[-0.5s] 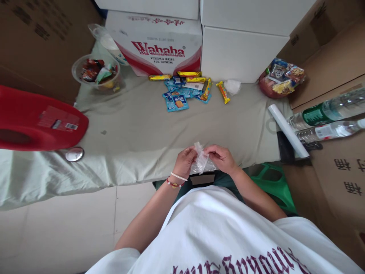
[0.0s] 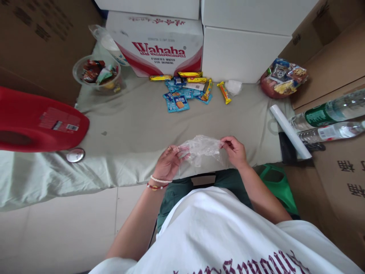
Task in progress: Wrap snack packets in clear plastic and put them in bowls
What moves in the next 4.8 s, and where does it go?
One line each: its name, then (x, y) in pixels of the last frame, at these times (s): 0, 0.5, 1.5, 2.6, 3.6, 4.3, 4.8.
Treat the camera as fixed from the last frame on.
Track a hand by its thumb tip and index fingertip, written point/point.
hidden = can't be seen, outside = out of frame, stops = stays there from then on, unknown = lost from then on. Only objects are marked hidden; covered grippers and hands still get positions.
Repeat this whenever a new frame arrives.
clear plastic sheet: (201, 149) (193, 145) (182, 148) (195, 144) (195, 144) (193, 136) (182, 143)
red bowl of snack packets: (283, 79) (283, 79) (283, 79) (283, 79) hidden (283, 60) (283, 60)
left hand: (179, 148)/(176, 152) (156, 140)/(155, 145) (182, 160)/(182, 159) (183, 151)/(184, 139) (183, 151)/(185, 138) (185, 152)/(186, 140) (175, 140)/(174, 130)
right hand: (222, 142)/(222, 142) (216, 138)/(217, 139) (192, 154)/(190, 150) (251, 123)/(252, 124) unknown

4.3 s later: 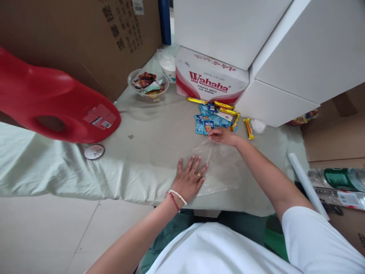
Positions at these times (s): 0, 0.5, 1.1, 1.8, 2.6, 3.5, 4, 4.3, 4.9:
clear plastic sheet: (216, 164) (204, 168) (215, 171) stops
clear plastic bowl: (148, 84) (148, 84) (159, 93) (182, 115) (209, 141) (294, 141) (282, 141) stops
white paper cup with blue print: (169, 67) (169, 67) (169, 67) (169, 67) (169, 67) (169, 67) (169, 67) (169, 68) (229, 106)
pale green snack packet: (153, 88) (153, 88) (158, 92) (185, 104) (212, 116) stops
dark red snack packet: (144, 80) (144, 80) (151, 88) (191, 100) (229, 112) stops
left hand: (203, 178)/(208, 165) (198, 163)/(198, 152) (163, 105)/(166, 107) unknown
right hand: (207, 140)/(209, 141) (208, 160)/(203, 154) (198, 170)/(194, 163) (200, 169)/(196, 161) (221, 157)/(223, 147) (298, 156)/(292, 150) (232, 126)/(230, 128) (163, 88)/(160, 72) (239, 112)/(239, 112)

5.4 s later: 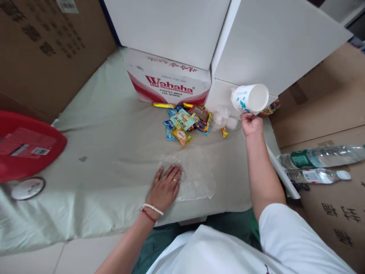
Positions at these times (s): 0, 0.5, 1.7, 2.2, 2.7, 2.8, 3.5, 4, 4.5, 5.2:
clear plastic sheet: (191, 175) (191, 175) (191, 175) (191, 175) (191, 175) (191, 175) (186, 178) (194, 186) (194, 181) (189, 184)
white paper cup with blue print: (250, 99) (243, 110) (134, 134) (273, 132) (288, 89) hidden hidden hidden hidden hidden
left hand: (178, 182)/(184, 172) (178, 182)/(184, 172) (181, 185)/(183, 171) (181, 185)/(184, 170) (180, 185)/(183, 170) (180, 185)/(183, 169) (165, 186)/(167, 170) (185, 176)/(191, 167) (188, 176)/(187, 161) (181, 180)/(178, 163)
right hand: (242, 114)/(249, 112) (253, 117)/(258, 115) (159, 145)/(145, 137) (268, 142)/(269, 143) (283, 107)/(286, 104) (276, 119)/(277, 117) (213, 178)/(212, 166) (182, 216)/(176, 200) (205, 188)/(200, 178) (190, 142)/(193, 135)

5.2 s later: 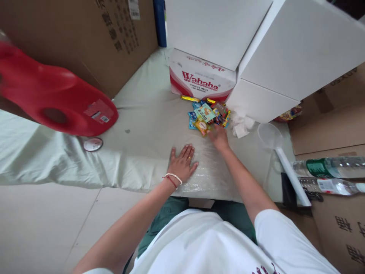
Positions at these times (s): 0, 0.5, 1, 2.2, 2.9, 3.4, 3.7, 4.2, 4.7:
clear plastic sheet: (202, 167) (202, 167) (202, 167) (204, 165) (207, 161) (202, 160) (200, 162) (201, 162) (203, 162)
yellow snack packet: (202, 127) (212, 152) (208, 159) (207, 161) (211, 164) (206, 164) (203, 162) stops
left hand: (197, 163)/(196, 148) (197, 162)/(196, 148) (196, 161)/(197, 147) (186, 159)/(184, 165) (204, 167)/(211, 161) (201, 168)/(206, 166) (176, 153)/(181, 152) (199, 151)/(193, 156) (200, 159)/(197, 159)
right hand: (209, 133)/(212, 128) (219, 158)/(217, 148) (212, 163)/(209, 154) (226, 167)/(222, 168) (209, 150)/(208, 140) (210, 165)/(202, 164) (208, 168)/(200, 169) stops

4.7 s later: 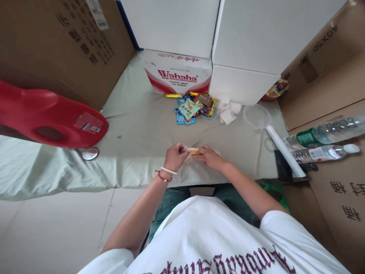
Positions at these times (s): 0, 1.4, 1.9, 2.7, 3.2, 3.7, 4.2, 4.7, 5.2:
clear plastic sheet: (194, 154) (192, 144) (216, 134) (250, 119) stops
yellow snack packet: (194, 153) (192, 144) (216, 134) (250, 119) stops
clear plastic sheet: (228, 116) (228, 116) (228, 116) (224, 115) (223, 143) (210, 165) (207, 167) (203, 164) (204, 165)
left hand: (189, 151)/(187, 151) (178, 169)/(181, 169) (178, 171)/(182, 167) (178, 171)/(182, 168) (183, 169)/(185, 166) (198, 160)/(196, 157) (197, 160)/(195, 158) (194, 159)/(193, 161) (197, 163)/(195, 160)
right hand: (198, 158)/(194, 161) (195, 148)/(194, 143) unknown

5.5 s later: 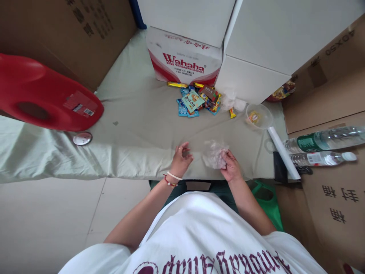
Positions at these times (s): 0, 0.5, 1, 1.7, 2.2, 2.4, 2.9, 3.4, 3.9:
clear plastic sheet: (215, 154) (215, 154) (200, 159) (200, 161) (197, 160) (199, 159) (205, 150) (200, 152) (196, 152)
left hand: (195, 156)/(191, 145) (204, 154)/(208, 155) (175, 152)/(177, 153) (178, 149)/(180, 143) (181, 142)/(181, 137) (181, 141)/(175, 135) (184, 153)/(189, 150) (185, 153)/(189, 140) (186, 153)/(189, 140)
right hand: (221, 153)/(223, 152) (221, 152)/(220, 148) (224, 146)/(224, 145) (225, 160)/(223, 163) (212, 158)/(210, 155) (213, 145)/(214, 147) (212, 119)/(212, 120) (219, 140)/(216, 136) (204, 97)/(205, 102)

